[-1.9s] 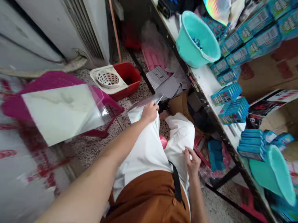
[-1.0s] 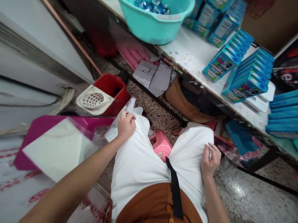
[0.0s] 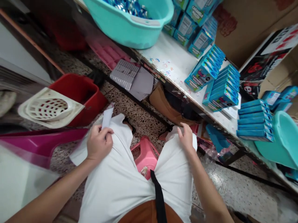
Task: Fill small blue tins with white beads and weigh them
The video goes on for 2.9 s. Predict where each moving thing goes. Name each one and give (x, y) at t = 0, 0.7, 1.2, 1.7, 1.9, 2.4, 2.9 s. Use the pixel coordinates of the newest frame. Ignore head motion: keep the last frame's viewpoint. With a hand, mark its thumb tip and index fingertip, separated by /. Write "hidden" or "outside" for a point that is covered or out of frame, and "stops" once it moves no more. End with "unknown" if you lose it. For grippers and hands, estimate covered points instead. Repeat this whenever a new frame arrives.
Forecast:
holographic sticker sheet: (91, 138) (97, 128) (101, 121) (104, 120) (105, 120) (100, 121) (99, 120)
left hand: (108, 133)/(112, 133) (113, 133)/(118, 132) (114, 132)/(118, 130) unknown
right hand: (179, 128)/(181, 123) (169, 112)/(175, 107) (163, 118)/(169, 112) (162, 119)/(168, 112) (163, 118)/(169, 111) (164, 116)/(172, 112) (165, 115)/(173, 110)

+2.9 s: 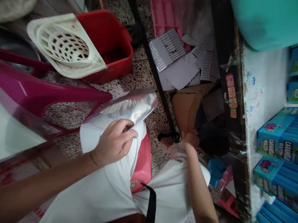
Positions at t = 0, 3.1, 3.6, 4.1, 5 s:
holographic sticker sheet: (119, 111) outside outside outside hidden
right hand: (184, 131)/(195, 131) outside outside outside unknown

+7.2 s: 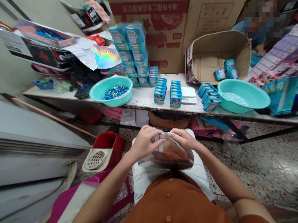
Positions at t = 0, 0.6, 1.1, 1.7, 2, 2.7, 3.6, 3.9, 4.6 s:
holographic sticker sheet: (170, 152) (162, 164) (165, 169) (162, 173) (163, 174) (165, 171) (162, 174) (160, 173) (164, 163)
left hand: (164, 140)/(164, 135) (163, 142)/(159, 143) (165, 149)/(164, 150) (163, 153)/(164, 153) (163, 153)/(164, 152) (163, 153)/(166, 151) (162, 154)/(166, 153) (162, 153)/(165, 153) (154, 144)/(156, 143)
right hand: (171, 135)/(172, 140) (166, 142)/(162, 137) (166, 151)/(166, 150) (165, 154)/(165, 150) (167, 155)/(163, 151) (169, 158)/(163, 153) (168, 160)/(162, 155) (168, 159)/(164, 156) (178, 139)/(178, 140)

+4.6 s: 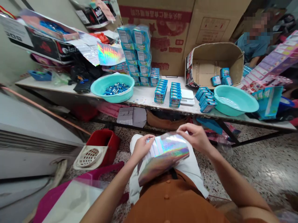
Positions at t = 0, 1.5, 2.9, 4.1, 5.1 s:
holographic sticker sheet: (163, 156) (187, 150) (196, 155) stops
small holographic sticker strip: hidden (209, 112) (181, 115) (180, 126) (193, 98)
tray of blue candy boxes: (161, 90) (161, 90) (153, 91) stops
tray of blue candy boxes: (175, 94) (175, 94) (175, 94) (168, 97) (164, 101)
left hand: (154, 138)/(155, 139) (190, 138)/(188, 141) (152, 100)/(142, 92) (166, 108)/(159, 99) (157, 108)/(157, 99)
right hand: (178, 132)/(178, 134) (218, 112)/(217, 113) (182, 114)/(183, 118) (184, 125)/(183, 129) (194, 99)/(194, 98)

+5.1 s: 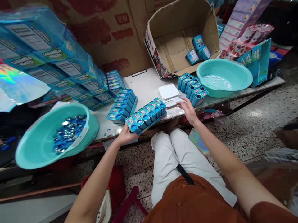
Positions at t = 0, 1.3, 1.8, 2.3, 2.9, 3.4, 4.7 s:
tray of blue candy boxes: (146, 116) (155, 101) (157, 102) stops
left hand: (141, 133)/(136, 118) (147, 99)/(144, 96) (196, 121)/(199, 114) (205, 113)/(210, 111) (205, 112)/(211, 108) (207, 111)/(210, 110) (212, 129)/(214, 129)
right hand: (182, 103)/(181, 98) (164, 113)/(175, 104) (229, 142)/(228, 144) (218, 153)/(222, 155) (210, 152)/(214, 153) (218, 146)/(222, 147) (254, 159)/(264, 160)

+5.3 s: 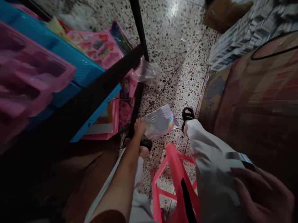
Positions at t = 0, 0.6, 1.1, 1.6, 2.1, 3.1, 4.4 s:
holographic sticker sheet: (158, 122) (161, 124) (178, 143) outside hidden outside hidden
small holographic sticker strip: hidden (235, 158) outside hidden hidden hidden hidden
left hand: (144, 125)/(142, 118) (145, 128)/(143, 126) (167, 152)/(167, 147) outside unknown

